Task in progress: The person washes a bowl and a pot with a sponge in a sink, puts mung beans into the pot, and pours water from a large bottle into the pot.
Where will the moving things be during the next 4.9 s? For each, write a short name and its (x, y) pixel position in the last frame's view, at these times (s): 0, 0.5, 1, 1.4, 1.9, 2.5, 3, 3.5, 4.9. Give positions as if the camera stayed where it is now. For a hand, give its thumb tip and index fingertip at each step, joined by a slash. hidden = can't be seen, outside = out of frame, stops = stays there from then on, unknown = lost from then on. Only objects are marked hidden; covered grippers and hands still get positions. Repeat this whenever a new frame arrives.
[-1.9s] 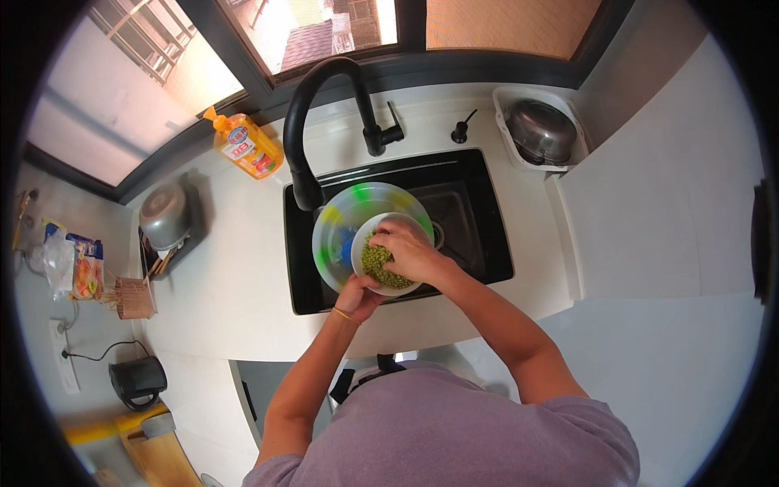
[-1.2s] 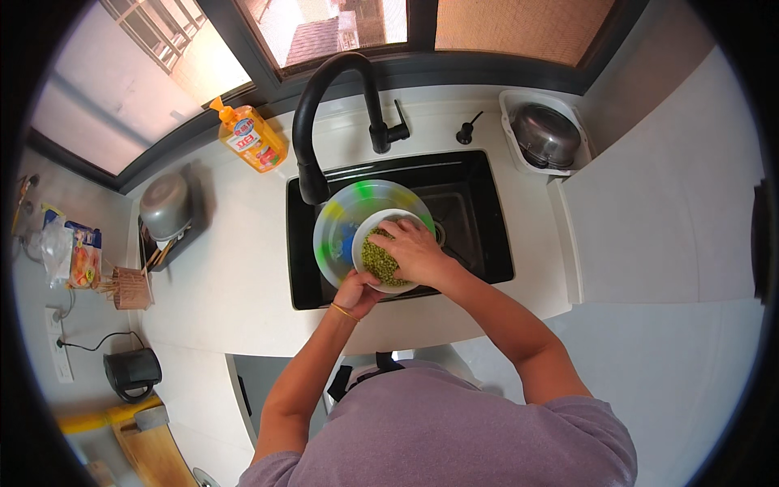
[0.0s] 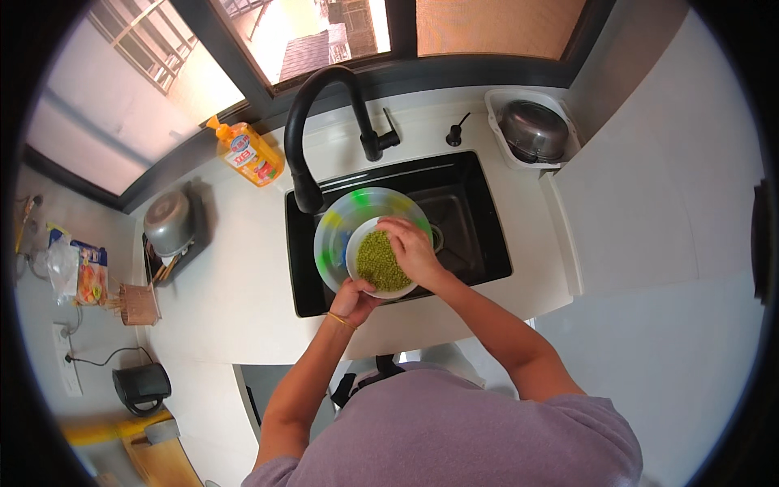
white ceramic bowl: (385, 258) (379, 258) (375, 259) (374, 260) (372, 262) (373, 265) (369, 265) (359, 264) (339, 269)
mung beans: (383, 263) (370, 264) (365, 264) (364, 265) (365, 268) (367, 270) (363, 270) (354, 269) (342, 270)
left hand: (372, 285)/(378, 264) (367, 286)/(373, 263) (361, 285)/(368, 265) (359, 285)/(365, 266) (360, 285)/(365, 268) (362, 285)/(369, 270) (358, 285)/(365, 269) (348, 284)/(352, 270) (341, 286)/(337, 272)
right hand: (393, 235)/(382, 227) (377, 243)/(371, 232) (372, 244)/(367, 234) (372, 244)/(366, 235) (373, 246)/(366, 239) (371, 248)/(364, 242) (365, 247)/(358, 241) (356, 247)/(350, 241) (344, 247)/(337, 243)

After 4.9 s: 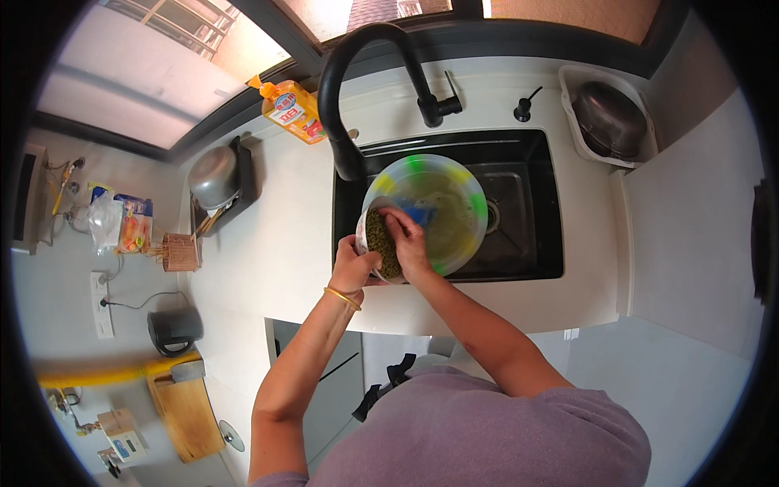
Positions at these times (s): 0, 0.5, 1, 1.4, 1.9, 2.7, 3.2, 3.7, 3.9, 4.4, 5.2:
white ceramic bowl: (379, 241) (369, 241) (369, 238) (384, 239) (386, 261) (326, 362) (334, 403) (352, 467) (353, 463) (355, 451) (391, 431)
mung beans: (381, 242) (374, 239) (375, 238) (382, 241) (387, 260) (330, 364) (336, 403) (352, 466) (353, 461) (355, 450) (391, 431)
gray cabinet door with black frame: hidden hidden hidden hidden (317, 346) (317, 346) (317, 346) (308, 360) (317, 354) (326, 356) (354, 428)
left hand: (377, 260)/(377, 243) (373, 256)/(358, 236) (374, 254)/(358, 234) (377, 260)/(380, 237) (382, 299)/(387, 270) (333, 390)/(335, 360) (345, 426)/(337, 405) (366, 480)/(356, 470) (367, 477)/(358, 466) (369, 467)/(359, 455) (404, 446)/(396, 438)
right hand: (389, 217)/(382, 212) (381, 213)/(373, 209) (382, 212)/(374, 207) (391, 213)/(385, 210) (358, 265)/(355, 258) (286, 365)/(276, 371) (296, 361)/(286, 356) (292, 353)/(296, 350) (307, 345)/(319, 339) (340, 323)/(330, 309) (338, 331)/(333, 324)

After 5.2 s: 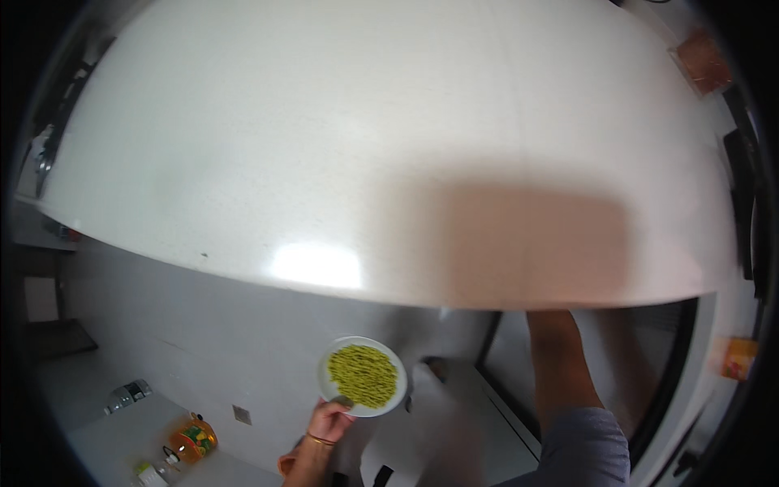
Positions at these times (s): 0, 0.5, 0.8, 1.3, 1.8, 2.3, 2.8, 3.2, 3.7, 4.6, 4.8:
white ceramic bowl: (363, 376) (363, 377) (358, 377) (346, 376) (375, 353) (376, 343) (371, 340) (371, 327) (385, 332) (252, 476) (243, 481)
pressure cooker lid: hidden hidden (481, 252) (468, 249) (456, 271) (437, 304) (433, 305) (449, 290) (496, 319) hidden hidden
mung beans: (363, 375) (364, 376) (359, 376) (348, 375) (376, 353) (375, 346) (369, 344) (372, 333) (385, 334) (254, 477) (245, 481)
left hand: (346, 410)/(346, 381) (341, 407)/(343, 380) (342, 407)/(345, 378) (337, 408)/(341, 381) (342, 365)/(355, 343) (339, 365)/(356, 333) (343, 370)/(358, 341) (348, 362)/(362, 333) (358, 358)/(368, 334) outside/(236, 465) outside/(229, 469)
right hand: (498, 265)/(504, 255) (488, 234)/(495, 225) (469, 251)/(478, 245) (450, 254)/(456, 256) (434, 282)/(443, 287) (415, 301)/(423, 292) (409, 322)/(420, 309) (437, 312)/(443, 311) (465, 338)/(471, 336) unknown

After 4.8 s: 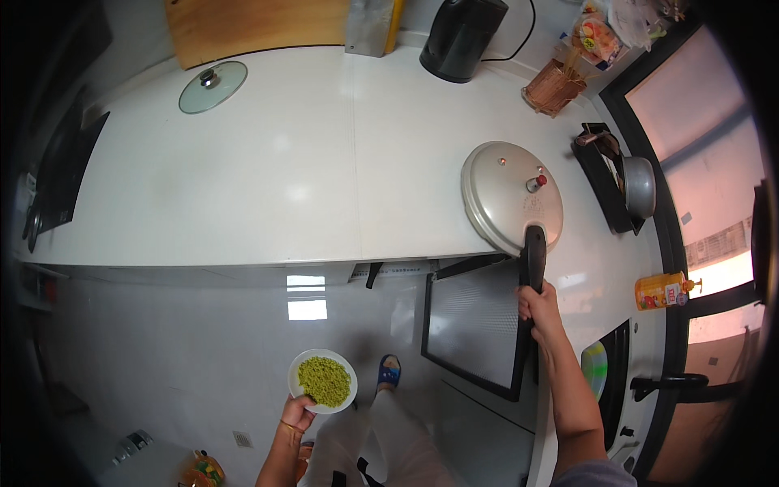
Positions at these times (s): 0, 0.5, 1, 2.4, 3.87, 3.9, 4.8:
white ceramic bowl: (323, 381) (310, 390) (325, 386) (324, 380) (419, 330) (435, 332) (573, 301)
pressure cooker lid: (512, 200) (515, 181) (473, 200) stops
pressure cooker pot: hidden hidden hidden (353, 367) (429, 355) (439, 357) (546, 312)
mung beans: (324, 380) (312, 391) (329, 391) (321, 378) (405, 368) (414, 369) (514, 331)
left hand: (313, 404)/(312, 380) (302, 413)/(298, 391) (319, 404)/(313, 386) (304, 402)/(295, 369) (383, 365)/(394, 314) (397, 364)/(408, 312) (562, 309)/(568, 277)
right hand: (518, 290)/(526, 294) (524, 250)/(525, 261) (389, 297)/(390, 299) (400, 418)/(404, 404) (444, 433)/(454, 415) (449, 434)/(461, 416) (536, 381)/(539, 377)

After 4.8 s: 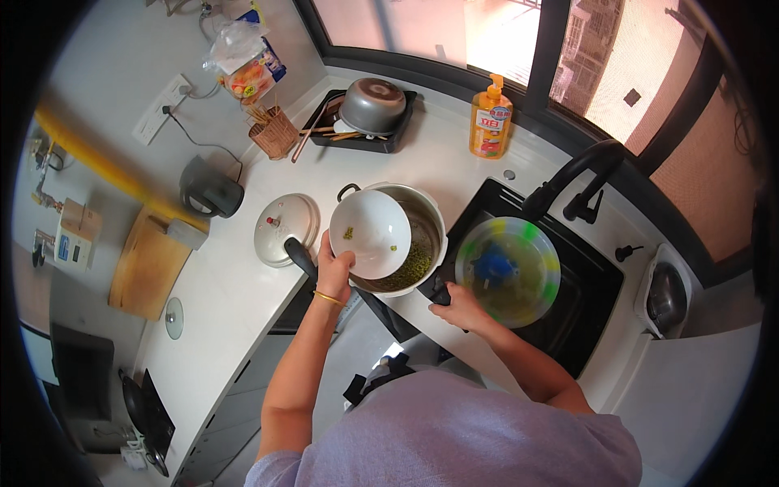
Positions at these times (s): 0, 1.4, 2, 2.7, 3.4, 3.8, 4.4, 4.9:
white ceramic bowl: (370, 234) (396, 201) (507, 252) (491, 253) (497, 239) (499, 256) (525, 258) (538, 289)
pressure cooker pot: (397, 242) (376, 233) stops
mung beans: (407, 270) (380, 246) stops
left hand: (352, 257)/(344, 225) (361, 179)/(367, 177) (489, 261)/(492, 244) (476, 261)/(476, 253) (486, 254)/(483, 237) (485, 257)/(484, 230) (515, 267)/(532, 252) (526, 288)/(550, 280)
right hand: (431, 308)/(441, 298) (495, 245)/(492, 243) (594, 194)/(598, 194) (598, 203)/(598, 209) (598, 204)/(597, 208) (595, 197)/(596, 201) (552, 262)/(536, 277) (556, 289)/(546, 272)

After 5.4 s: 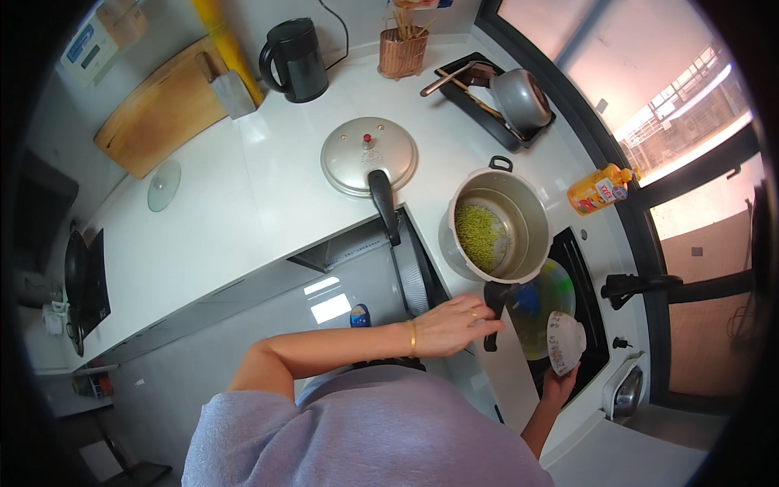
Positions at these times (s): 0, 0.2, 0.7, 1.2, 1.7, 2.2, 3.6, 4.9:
white ceramic bowl: (566, 342) (570, 337) (559, 321) (578, 349) (578, 393) (280, 330) hidden hidden
gray cabinet door with black frame: (237, 300) (237, 300) (237, 300) (237, 300) (236, 300) (254, 347) (260, 346) (257, 291)
left hand: (468, 332)/(499, 322) (405, 324)/(428, 309) (318, 374)/(319, 355) (246, 308)/(250, 303) (229, 282)/(229, 281) (272, 336)/(285, 337) (284, 344)/(298, 342) (342, 308)/(348, 305)
right hand: (580, 361)/(574, 351) (583, 357)/(577, 347) (578, 337)/(568, 327) (601, 365)/(594, 356) (583, 428)/(609, 400) (297, 351)/(291, 324) (237, 311)/(236, 308) (504, 318)/(498, 319)

